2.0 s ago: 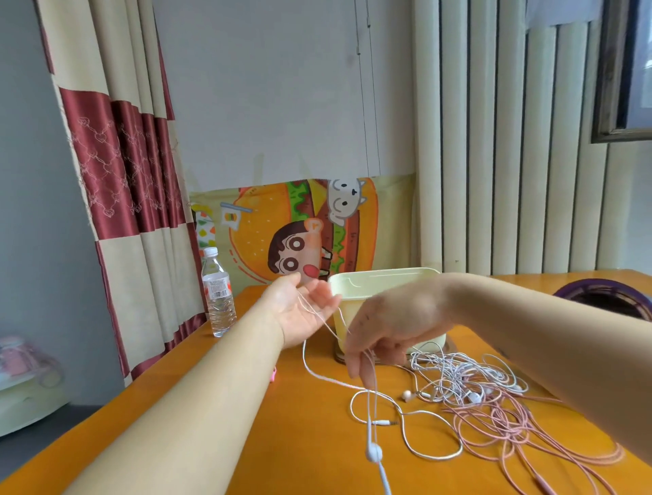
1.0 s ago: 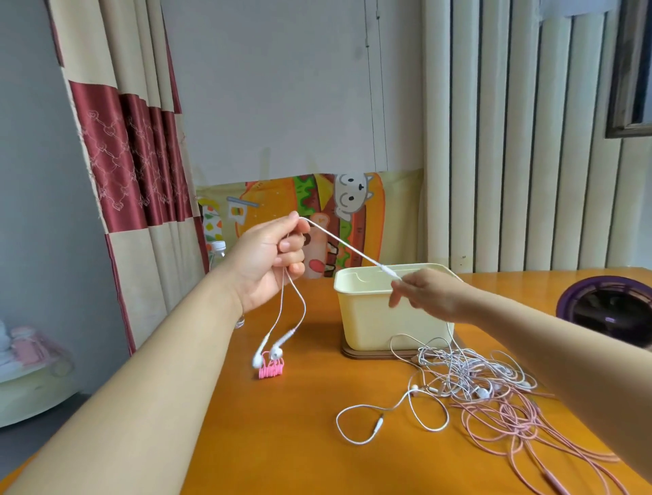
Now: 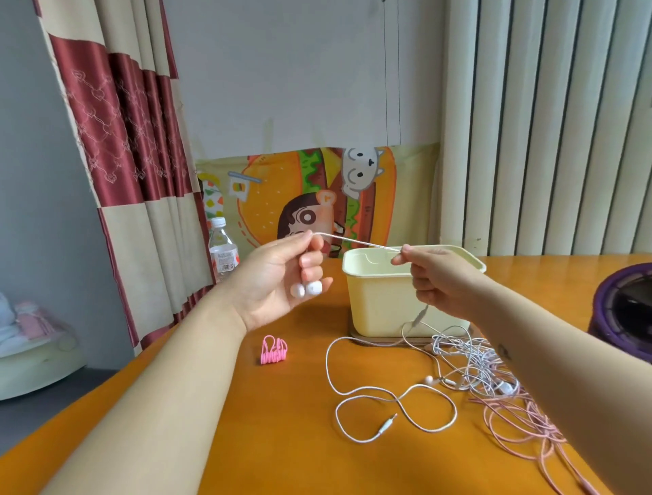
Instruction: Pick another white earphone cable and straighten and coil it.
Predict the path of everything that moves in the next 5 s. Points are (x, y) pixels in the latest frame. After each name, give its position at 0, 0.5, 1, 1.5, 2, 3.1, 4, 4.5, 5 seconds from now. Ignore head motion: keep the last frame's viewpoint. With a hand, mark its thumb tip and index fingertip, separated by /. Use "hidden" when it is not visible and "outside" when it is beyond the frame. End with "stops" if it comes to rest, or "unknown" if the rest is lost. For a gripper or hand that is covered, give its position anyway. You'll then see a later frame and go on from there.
white earphone cable: (362, 245) (334, 344) (359, 323) (319, 310) (343, 319) (336, 309) (335, 313) (339, 316) (318, 302)
left hand: (318, 230)/(323, 242) (303, 287)/(314, 278) (356, 295)/(367, 307) (297, 276)/(308, 272) (346, 294)/(358, 313) (331, 281)/(346, 290) (335, 284)/(348, 289) (340, 298)/(362, 312) (307, 277)/(323, 276)
right hand: (399, 248)/(390, 264) (335, 343)/(339, 357) (362, 253)/(361, 276) (327, 319)/(324, 340) (344, 275)/(354, 292) (343, 287)/(358, 305) (341, 299)/(351, 324) (341, 299)/(349, 319) (334, 324)/(330, 344)

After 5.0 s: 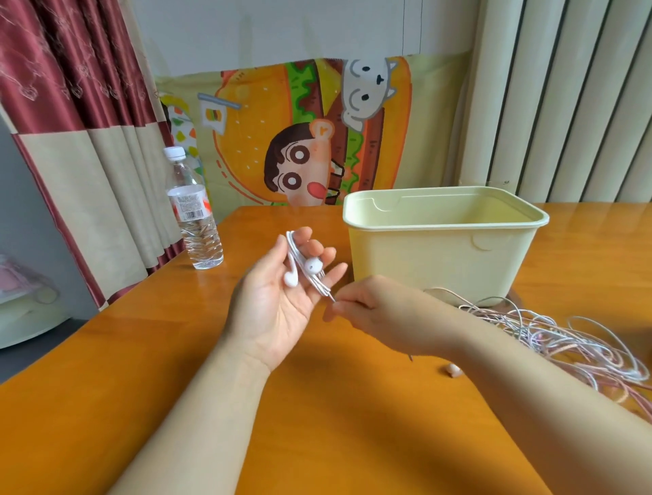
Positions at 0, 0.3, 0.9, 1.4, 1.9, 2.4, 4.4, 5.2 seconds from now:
white earphone cable: (308, 267) (330, 283) (346, 303) (358, 307) (365, 298) (369, 310) (389, 363) (392, 353)
left hand: (291, 231)/(315, 230) (327, 254)/(360, 270) (352, 266)/(355, 305) (355, 265)/(369, 295) (363, 279)/(379, 263) (380, 314)/(393, 285) (396, 335)/(387, 344) (390, 339)/(403, 362)
right hand: (331, 299)/(326, 326) (339, 291)/(358, 313) (350, 285)/(342, 286) (348, 279)/(350, 284) (357, 274)/(361, 275) (366, 284)/(366, 286) (380, 326)/(373, 324) (377, 319)/(368, 321)

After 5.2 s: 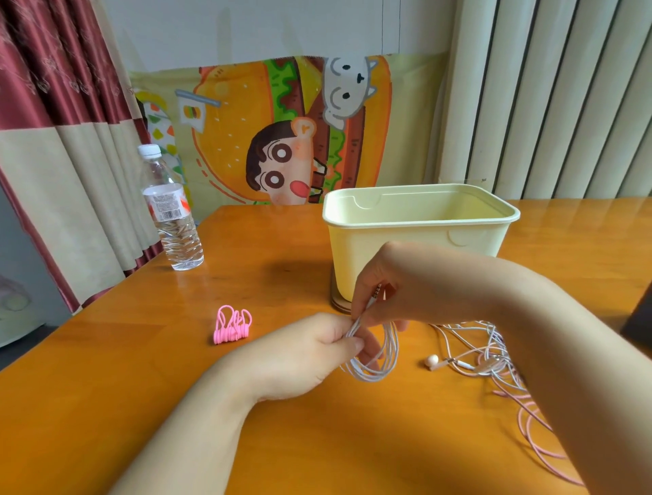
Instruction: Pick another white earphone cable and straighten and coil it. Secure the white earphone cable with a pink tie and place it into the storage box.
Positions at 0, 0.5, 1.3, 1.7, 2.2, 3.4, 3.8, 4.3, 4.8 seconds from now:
white earphone cable: (371, 349) (361, 323) (352, 291) (355, 303) (330, 281) (234, 293) (237, 293) (230, 257) (394, 258)
pink cable tie: hidden hidden hidden hidden hidden (243, 327) (253, 327) (303, 281) (404, 283)
left hand: (369, 335)/(381, 358) (357, 302)/(371, 333) (364, 296)/(360, 308) (363, 304)/(365, 336) (328, 268)/(334, 300) (223, 287)/(229, 320) (227, 288)/(228, 321) (214, 256)/(234, 291) (385, 253)/(412, 293)
right hand: (355, 316)/(346, 318) (355, 296)/(353, 303) (350, 285)/(341, 287) (356, 292)/(350, 297) (352, 278)/(338, 274) (235, 332)/(240, 324) (250, 323)/(245, 327) (308, 288)/(296, 287) (402, 295)/(402, 304)

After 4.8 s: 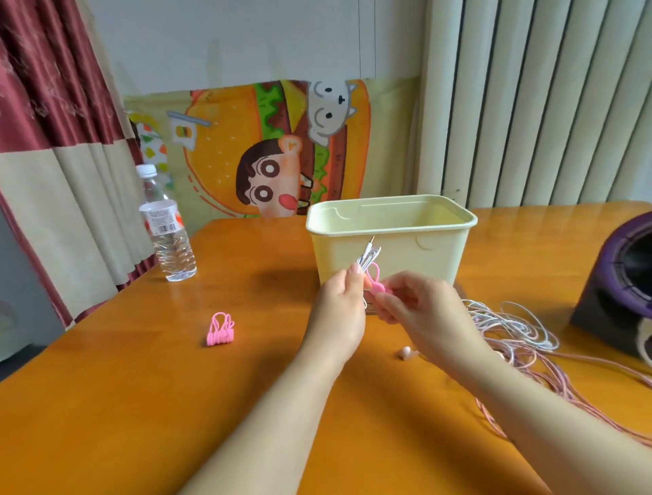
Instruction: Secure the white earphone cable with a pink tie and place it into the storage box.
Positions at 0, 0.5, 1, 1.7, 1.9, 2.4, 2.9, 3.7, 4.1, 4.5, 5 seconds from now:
white earphone cable: (366, 260) (348, 293) (390, 320) (362, 314) (367, 318) (360, 312) (362, 306) (402, 338) (407, 323) (394, 321) (386, 298)
pink cable tie: (376, 282) (366, 302) (408, 275) (367, 322) (369, 331) (363, 327) (367, 321) (406, 323) (401, 318) (393, 317) (391, 311)
left hand: (358, 256)/(381, 290) (340, 284)/(355, 307) (382, 308)/(389, 339) (365, 311)/(380, 330) (370, 310)/(379, 334) (365, 300)/(369, 334) (369, 293)/(366, 317) (400, 327)/(400, 339) (408, 326)/(400, 318) (400, 321)/(415, 300) (390, 299)/(397, 292)
right hand: (374, 292)/(374, 300) (389, 292)/(386, 301) (413, 265)/(422, 261) (371, 315)/(365, 327) (387, 316)/(374, 303) (368, 329)/(361, 341) (372, 313)/(368, 325) (386, 316)/(387, 322) (398, 313)/(398, 313) (395, 313)/(380, 312) (393, 306)/(390, 310)

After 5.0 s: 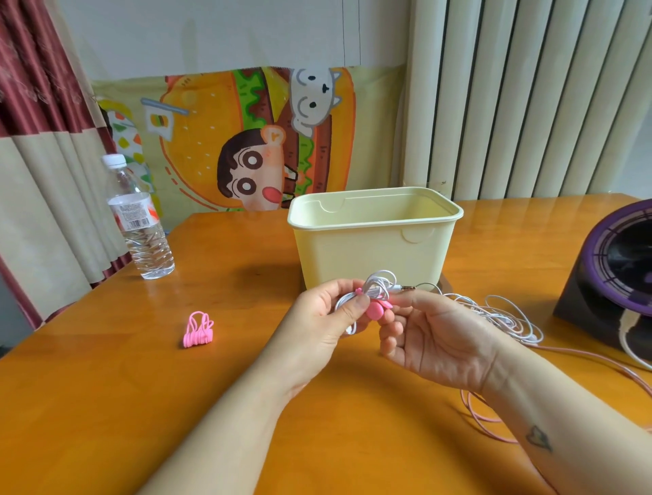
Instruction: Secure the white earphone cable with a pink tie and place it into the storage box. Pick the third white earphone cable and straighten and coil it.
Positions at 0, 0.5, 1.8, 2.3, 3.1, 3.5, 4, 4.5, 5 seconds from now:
white earphone cable: (370, 295) (354, 286) (370, 316) (363, 324) (363, 307) (370, 196) hidden hidden hidden
pink cable tie: (375, 308) (363, 296) (384, 319) (366, 333) (372, 310) (378, 199) hidden hidden hidden
tangled white earphone cable: (497, 319) (497, 319) (497, 319) (497, 319) (497, 319) (497, 319) (497, 319) (452, 332) (434, 317)
pink earphone cable: (494, 408) (494, 408) (494, 408) (494, 408) (494, 408) (494, 408) (494, 408) (494, 408) (543, 423)
left hand: (374, 296)/(382, 288) (355, 285)/(364, 279) (375, 306)/(380, 298) (366, 322)/(371, 315) (331, 276)/(339, 285) (347, 334)/(348, 326) (346, 334)/(350, 323) (357, 341)/(364, 331) (430, 323)/(408, 273)
right hand: (377, 303)/(374, 307) (362, 294)/(354, 296) (360, 297)/(360, 311) (374, 306)/(365, 310) (390, 290)/(385, 288) (395, 182)/(391, 181) (401, 205)/(392, 197) (420, 303)/(430, 300) (392, 267)/(390, 267)

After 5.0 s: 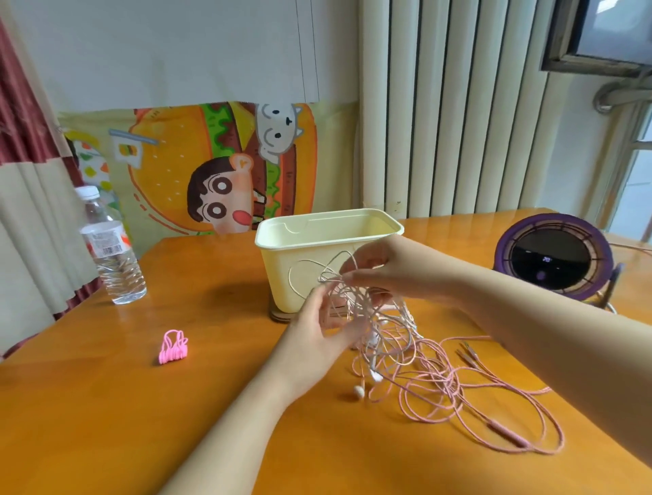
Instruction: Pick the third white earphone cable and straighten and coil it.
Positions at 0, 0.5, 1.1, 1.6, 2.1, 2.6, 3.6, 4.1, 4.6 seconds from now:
tangled white earphone cable: (365, 311) (358, 352) (398, 336) (449, 334) (455, 367) (422, 375) (442, 378) (413, 383) (403, 328)
pink earphone cable: (448, 386) (451, 400) (451, 400) (451, 400) (451, 400) (451, 400) (434, 406) (417, 412) (399, 432)
left hand: (371, 320)/(354, 281) (292, 316)/(311, 315) (392, 322)/(380, 311) (356, 307)/(343, 264) (356, 277)/(373, 289) (358, 280)/(347, 259) (353, 315)/(368, 318) (336, 307)/(350, 309) (319, 332)/(324, 334)
right hand: (340, 277)/(340, 278) (407, 298)/(382, 286) (364, 257)/(365, 267) (387, 228)/(390, 246) (397, 234)/(391, 247) (413, 255)/(406, 267) (395, 276)/(394, 293) (366, 329)/(349, 322) (390, 250)/(390, 276)

